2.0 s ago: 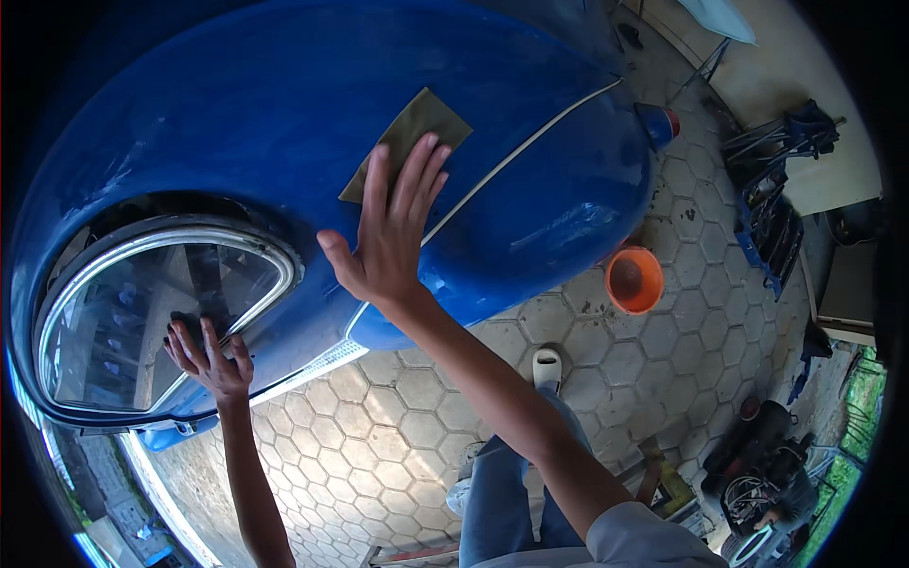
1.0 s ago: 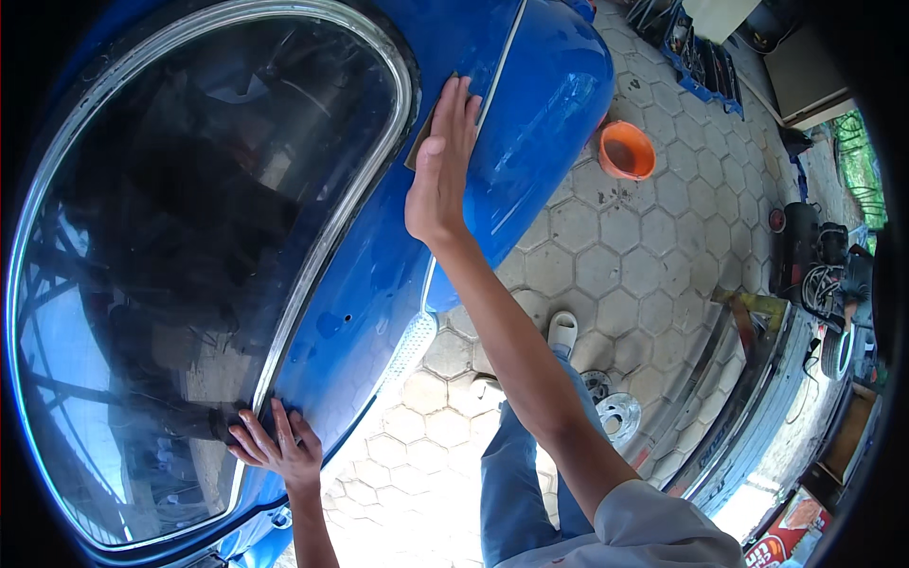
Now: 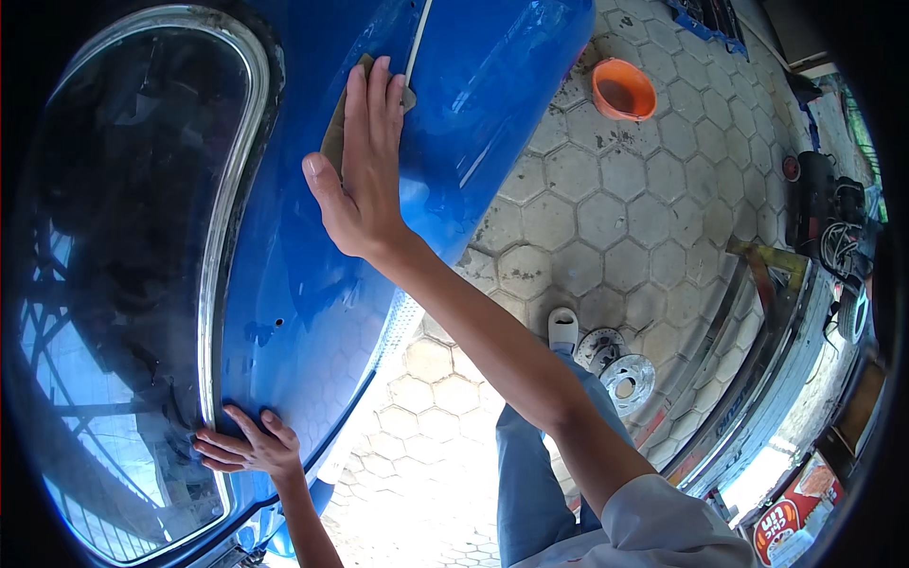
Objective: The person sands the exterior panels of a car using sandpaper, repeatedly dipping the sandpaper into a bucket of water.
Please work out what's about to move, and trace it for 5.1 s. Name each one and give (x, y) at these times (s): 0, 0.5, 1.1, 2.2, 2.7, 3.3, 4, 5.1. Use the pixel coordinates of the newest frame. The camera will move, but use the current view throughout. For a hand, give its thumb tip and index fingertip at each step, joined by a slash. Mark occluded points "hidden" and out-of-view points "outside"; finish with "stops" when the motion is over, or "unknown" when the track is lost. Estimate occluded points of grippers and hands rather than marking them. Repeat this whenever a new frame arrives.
olive-brown sandpaper sheet: (361, 114) (301, 222) hidden (264, 368) (287, 401) (288, 400) (283, 363) (270, 422)
left hand: (266, 415)/(220, 403) (262, 411)/(232, 393) (265, 458)/(228, 454) (273, 443)/(245, 441) (278, 440)/(251, 440) (272, 442)/(243, 441) (269, 443)/(238, 440) (258, 455)/(225, 451)
right hand: (296, 166)/(365, 72) (255, 294)/(282, 169) (236, 319)/(295, 207) (253, 424)/(272, 365) (276, 420)/(295, 356) (283, 428)/(294, 362) (260, 391)/(296, 310) (260, 446)/(269, 373)

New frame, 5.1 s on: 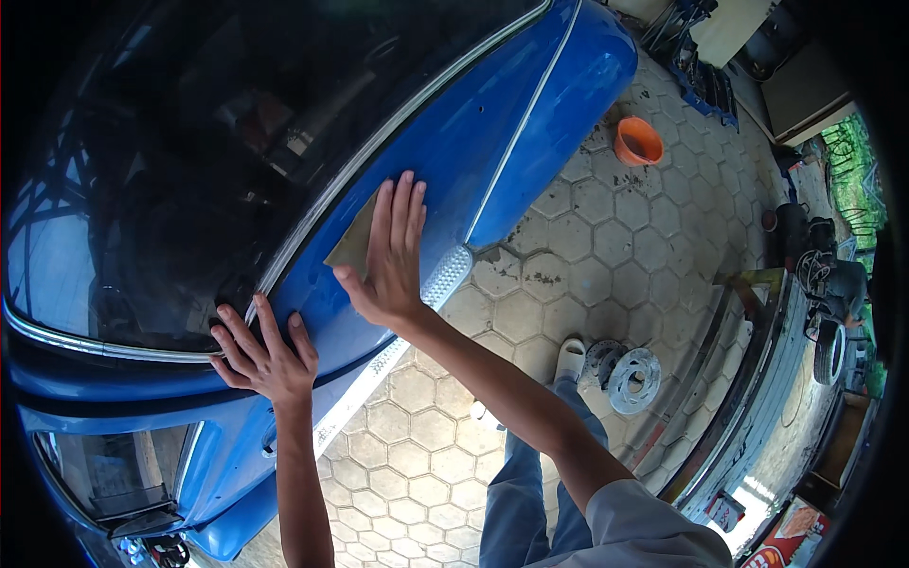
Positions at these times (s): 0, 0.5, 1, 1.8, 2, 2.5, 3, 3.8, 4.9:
olive-brown sandpaper sheet: (362, 239) (406, 236) (412, 249) (332, 338) (332, 321) (307, 329) (279, 324) (331, 292) (253, 362)
left hand: (292, 315)/(252, 291) (281, 319)/(235, 297) (288, 312)/(242, 287) (256, 398)/(211, 402) (266, 383)/(224, 378) (264, 392)/(220, 385) (252, 385)/(210, 383) (264, 377)/(228, 369) (277, 368)/(246, 358)
right hand: (331, 267)/(394, 183) (398, 228)/(437, 198) (406, 241)/(442, 212) (339, 360)/(316, 333) (336, 340)/(307, 330) (331, 376)/(306, 343) (292, 382)/(260, 340) (337, 344)/(324, 280) (290, 407)/(241, 350)

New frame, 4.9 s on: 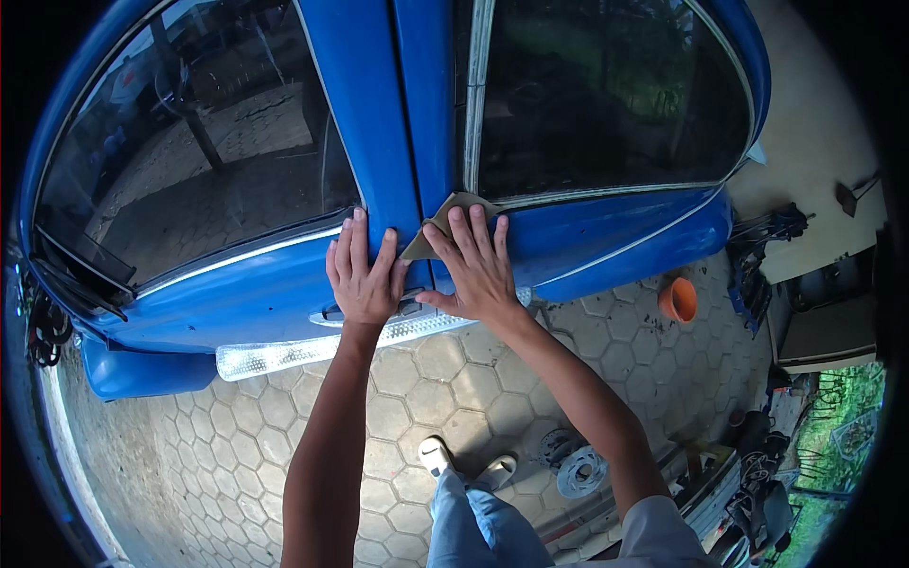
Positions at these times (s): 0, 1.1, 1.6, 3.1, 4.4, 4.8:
olive-brown sandpaper sheet: (449, 229) (385, 13) (385, 13) (409, 205) (293, 259) (290, 258)
right hand: (406, 292)/(420, 213) (424, 193)/(414, 105) (477, 188)/(500, 131) (476, 191)/(493, 139) (484, 185)/(499, 134) (487, 183)/(503, 133)

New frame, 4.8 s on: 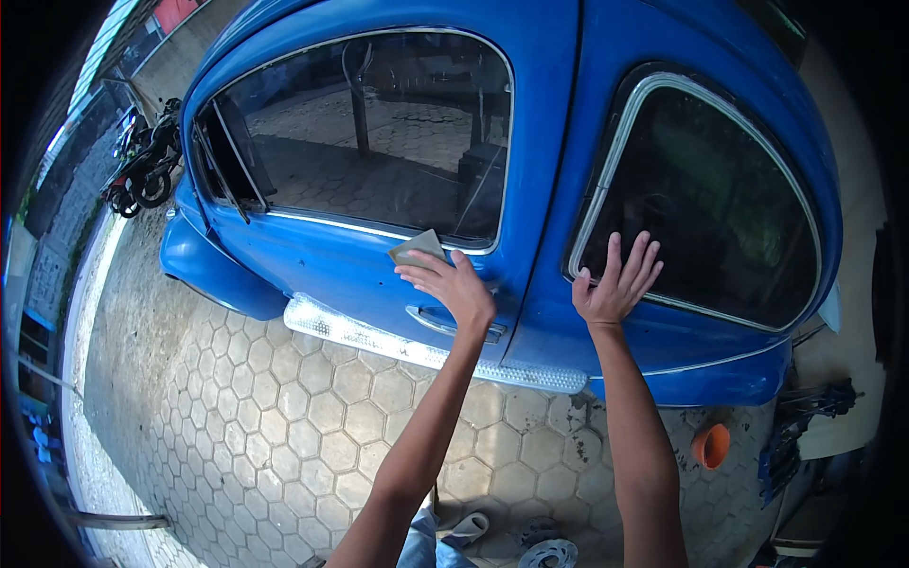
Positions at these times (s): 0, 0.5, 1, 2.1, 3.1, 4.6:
olive-brown sandpaper sheet: (419, 253) (414, 248) (380, 250) (463, 265) (398, 256) (521, 242)
left hand: (461, 253)/(415, 256) (460, 249)/(410, 249) (418, 237)/(377, 249) (495, 271)/(448, 248) (451, 272)/(409, 243) (535, 270)/(532, 229)

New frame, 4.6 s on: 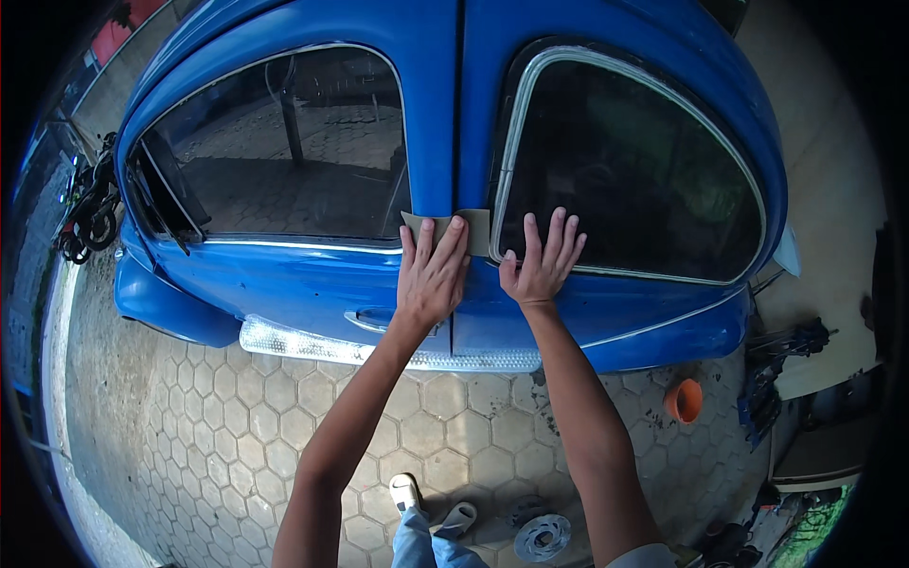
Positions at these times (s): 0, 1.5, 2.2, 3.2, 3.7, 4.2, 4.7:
olive-brown sandpaper sheet: (446, 233) (435, 332) (598, 452) (654, 414) (602, 432) (534, 451) (501, 483)
orange plastic bucket: (685, 400) (685, 400) (685, 400) (679, 402) (633, 413) (564, 430) (527, 463)
left hand: (464, 258)/(456, 218) (443, 358)/(445, 339) (579, 445)/(578, 437) (661, 400)/(656, 390) (604, 414)/(600, 404) (529, 434)/(521, 424) (489, 470)/(483, 462)
right hand: (512, 250)/(527, 213) (516, 264)/(533, 230) (606, 452)/(607, 452) (664, 418)/(661, 420) (611, 434)/(608, 437) (545, 451)/(541, 454) (510, 484)/(512, 486)

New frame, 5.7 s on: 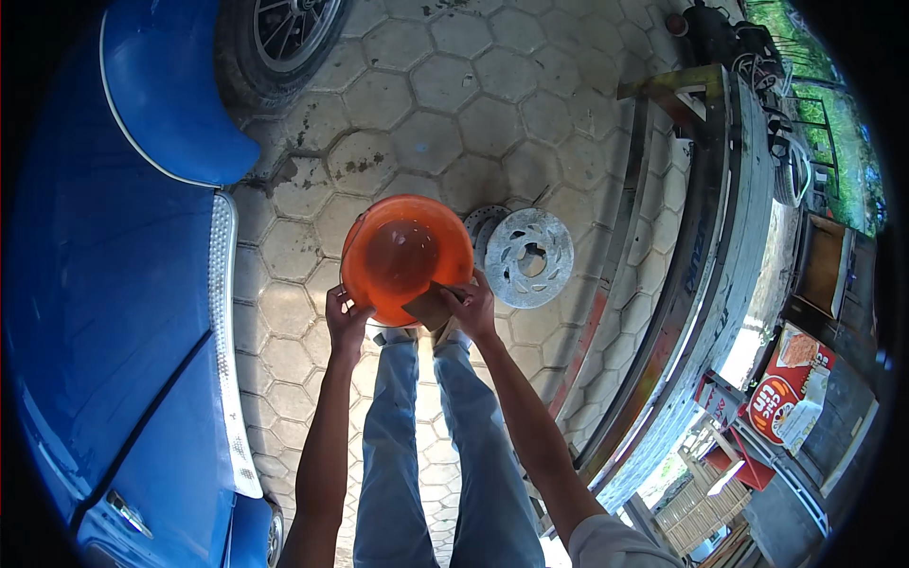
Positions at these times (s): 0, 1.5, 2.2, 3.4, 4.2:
olive-brown sandpaper sheet: (432, 305) (510, 239) (482, 217) hidden (143, 55)
orange plastic bucket: (406, 260) (548, 265) stops
left hand: (372, 308)/(349, 285) (518, 243)/(493, 236) (316, 324)/(310, 305) unknown
right hand: (440, 294)/(444, 281) (504, 264)/(506, 249) (498, 217)/(494, 201) unknown

